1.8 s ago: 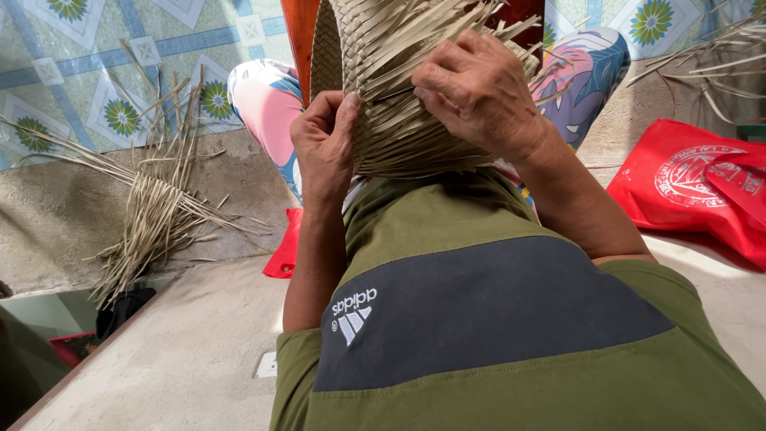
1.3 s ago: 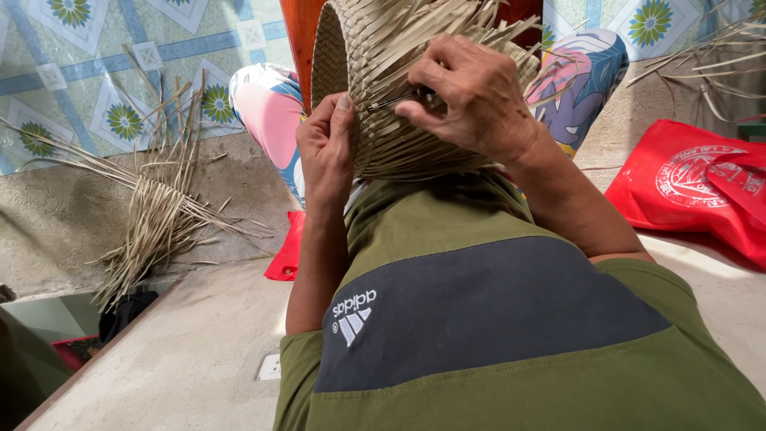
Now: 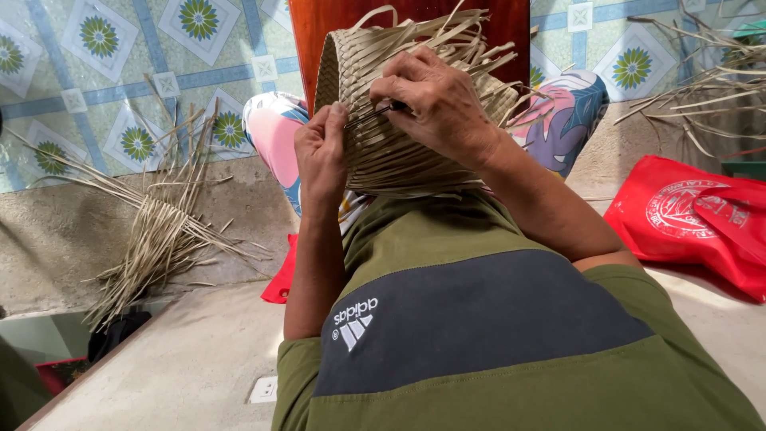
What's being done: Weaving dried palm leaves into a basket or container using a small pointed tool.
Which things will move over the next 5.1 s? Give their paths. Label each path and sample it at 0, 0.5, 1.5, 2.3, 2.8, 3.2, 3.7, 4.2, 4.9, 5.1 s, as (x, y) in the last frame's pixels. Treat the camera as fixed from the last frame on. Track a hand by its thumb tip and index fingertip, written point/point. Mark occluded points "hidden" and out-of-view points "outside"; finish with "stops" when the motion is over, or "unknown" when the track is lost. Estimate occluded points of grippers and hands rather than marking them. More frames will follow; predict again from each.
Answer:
small black-handled pointed tool: (385, 107) (377, 116) (475, 87) (408, 102) (405, 107) (392, 116) (382, 113) (377, 118) stops
left hand: (338, 108)/(352, 131) (328, 116)/(357, 122) (364, 126)/(361, 111) (358, 114)/(362, 121) (359, 117)/(364, 119) (351, 116)/(352, 134) (346, 160)/(353, 135) (348, 185)/(340, 167) (354, 145)/(351, 142) (353, 146)/(350, 142)
right hand: (386, 104)/(378, 97) (388, 110)/(382, 104) (453, 106)/(462, 116) (422, 89)/(428, 90) (419, 95)/(427, 100) (402, 115)/(410, 106) (394, 111)/(402, 105) (391, 111)/(398, 108) (393, 118)/(400, 115) (392, 119)/(399, 113)

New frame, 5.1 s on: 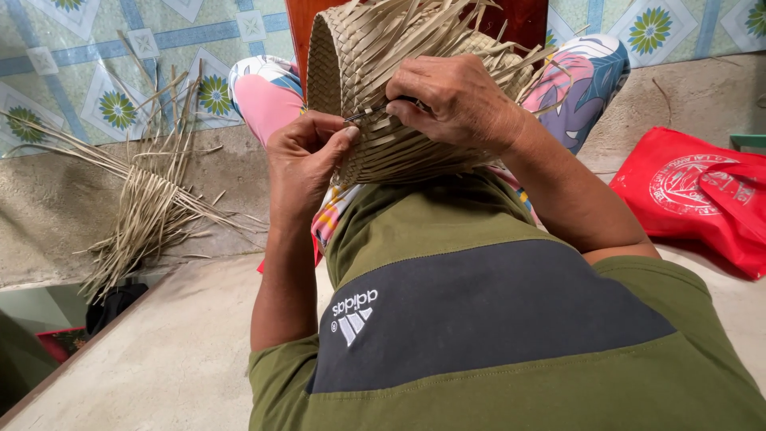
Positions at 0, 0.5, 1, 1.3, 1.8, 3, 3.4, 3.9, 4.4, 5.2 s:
woven palm leaf basket: (409, 93) (410, 92) (412, 92) (412, 85) (407, 87) (406, 87) (408, 86) (418, 85) (422, 86) (341, 83)
small black-handled pointed tool: (378, 109) (381, 110) (380, 106) (385, 92) (379, 101) (442, 50) (501, 19) (519, 26) (568, 51) (560, 23)
left hand: (351, 134)/(348, 130) (354, 131)/(349, 132) (358, 110)/(356, 109) (308, 107)/(346, 104) (357, 122)/(345, 114) (337, 126)/(321, 106) (335, 130)/(327, 108) (351, 101)/(353, 110) (357, 93)/(356, 104) (306, 170)/(306, 167)
right hand: (393, 105)/(401, 98) (394, 106)/(402, 100) (393, 101)/(396, 103) (398, 85)/(403, 89) (388, 93)/(392, 91) (457, 31)/(466, 54) (521, 21)/(527, 18) (531, 26)/(545, 35) (580, 45)/(590, 59) (554, 25)/(556, 24)

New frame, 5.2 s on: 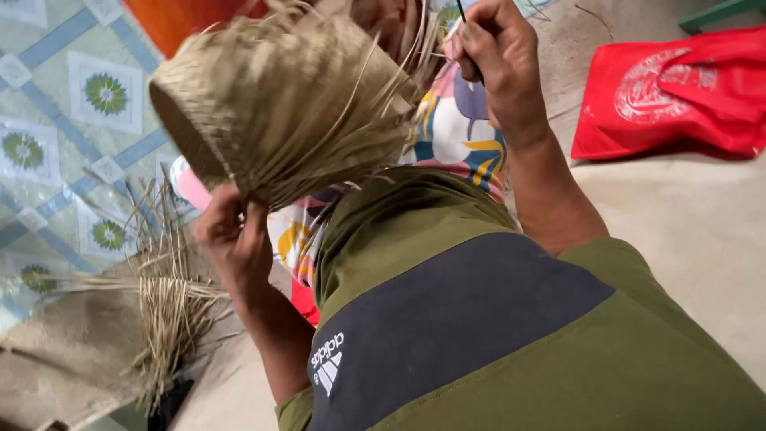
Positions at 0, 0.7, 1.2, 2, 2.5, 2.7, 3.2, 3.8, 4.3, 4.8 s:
woven palm leaf basket: (285, 108) (307, 127) (336, 124) (338, 119) (332, 124) (335, 125) (340, 120) (340, 115) (344, 115) (353, 115)
small black-handled pointed tool: (467, 30) (325, 127) (375, 142) (323, 135) (319, 113) (325, 118) (322, 128) (325, 121) (328, 116) (314, 137)
left hand: (264, 193)/(262, 190) (263, 169)/(281, 166) (313, 185)/(301, 152) (283, 165)/(292, 151) (279, 152)/(287, 136) (289, 153)/(291, 138) (308, 150)/(290, 131) (275, 137)/(288, 138) (281, 134)/(292, 135) (289, 140)/(297, 141)
right hand: (463, 32)/(463, 32) (314, 121)/(309, 120) (347, 139)/(343, 122) (315, 142)/(322, 135) (328, 114)/(323, 111) (321, 129)/(327, 120) (322, 120)/(336, 114) (345, 91)/(349, 98) (334, 98)/(346, 101) (316, 130)/(327, 122)

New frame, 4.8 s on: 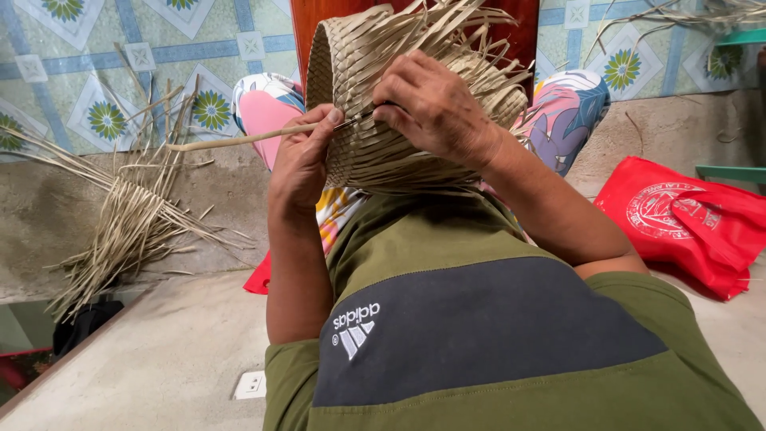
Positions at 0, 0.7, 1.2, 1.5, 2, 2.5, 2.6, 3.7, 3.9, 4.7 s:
small black-handled pointed tool: (365, 116) (357, 113) (356, 122) (357, 121) (357, 121) (357, 124) (358, 124) (356, 113) (357, 114) (383, 105)
left hand: (336, 115)/(343, 117) (329, 155)/(336, 147) (334, 155)/(334, 148) (332, 151)/(330, 146) (335, 148)/(331, 144) (338, 139)/(330, 141) (338, 138)/(328, 141) (343, 132)/(340, 125) (344, 130)/(339, 118) (368, 136)/(344, 120)
right hand: (369, 109)/(382, 103) (365, 106)/(376, 99) (364, 113)/(376, 109) (365, 112)/(377, 109) (367, 114)/(377, 110) (364, 116)/(379, 113) (364, 117)/(377, 114) (371, 105)/(369, 103) (367, 108)/(370, 107) (382, 97)/(386, 101)

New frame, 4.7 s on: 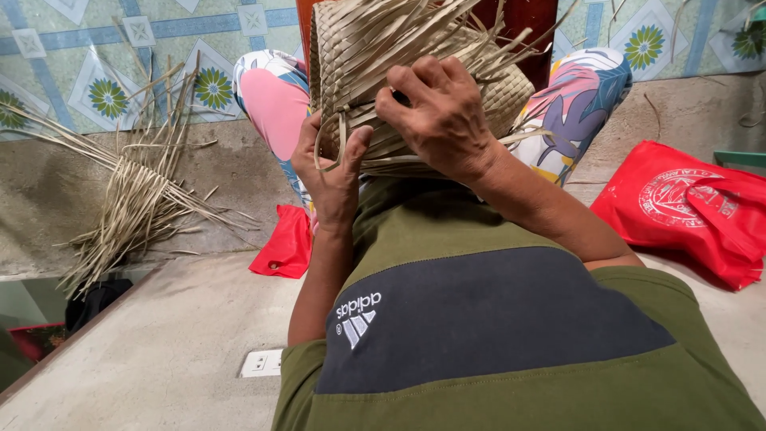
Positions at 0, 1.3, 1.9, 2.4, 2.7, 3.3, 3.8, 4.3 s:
woven palm leaf basket: (414, 86) (429, 83) (433, 83) (441, 83) (439, 82) (418, 82) (424, 85) (421, 91)
small black-handled pointed tool: (385, 97) (423, 92) (486, 57) (505, 62) (509, 61) (643, 33) (454, 107) (409, 99)
left hand: (369, 130)/(345, 113) (372, 114)/(355, 104) (367, 128)/(361, 114) (383, 114)/(375, 106) (367, 107)/(365, 122) (325, 103)/(335, 117) (355, 120)/(362, 119) (350, 126)/(360, 112)
right hand: (385, 89)/(389, 93) (423, 91)/(431, 94) (498, 50)/(507, 58) (519, 58)/(527, 69) (521, 58)/(529, 68) (642, 28)/(650, 39) (435, 97)/(425, 95) (409, 86)/(397, 75)

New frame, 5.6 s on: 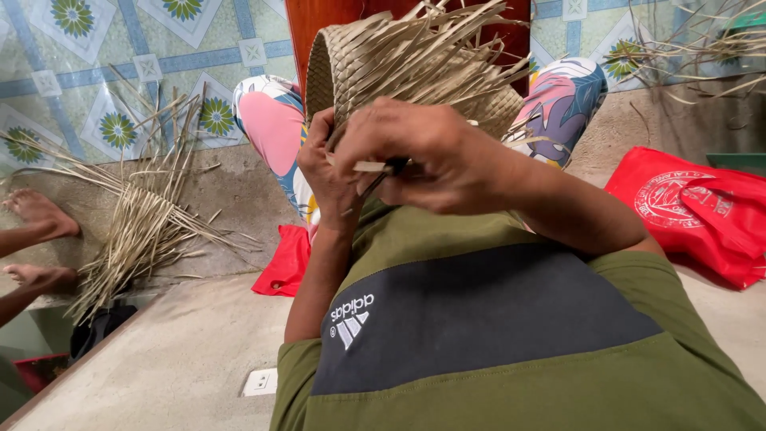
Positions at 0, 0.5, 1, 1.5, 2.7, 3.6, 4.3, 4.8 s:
small black-handled pointed tool: (385, 174) (387, 100) (383, 106) (363, 121) (361, 120) (363, 120) (374, 121) (396, 123)
left hand: (386, 151)/(353, 120) (338, 122)/(345, 119) (339, 125)/(346, 122) (350, 139)/(353, 115) (345, 145)/(344, 141) (343, 141)/(339, 136) (339, 123)/(335, 127) (350, 125)/(343, 132)
right hand: (390, 183)/(347, 173) (399, 81)/(413, 89) (395, 86)/(411, 95) (377, 111)/(384, 105) (371, 109)/(385, 108) (376, 111)/(385, 108) (381, 110)/(394, 110) (401, 120)/(412, 119)

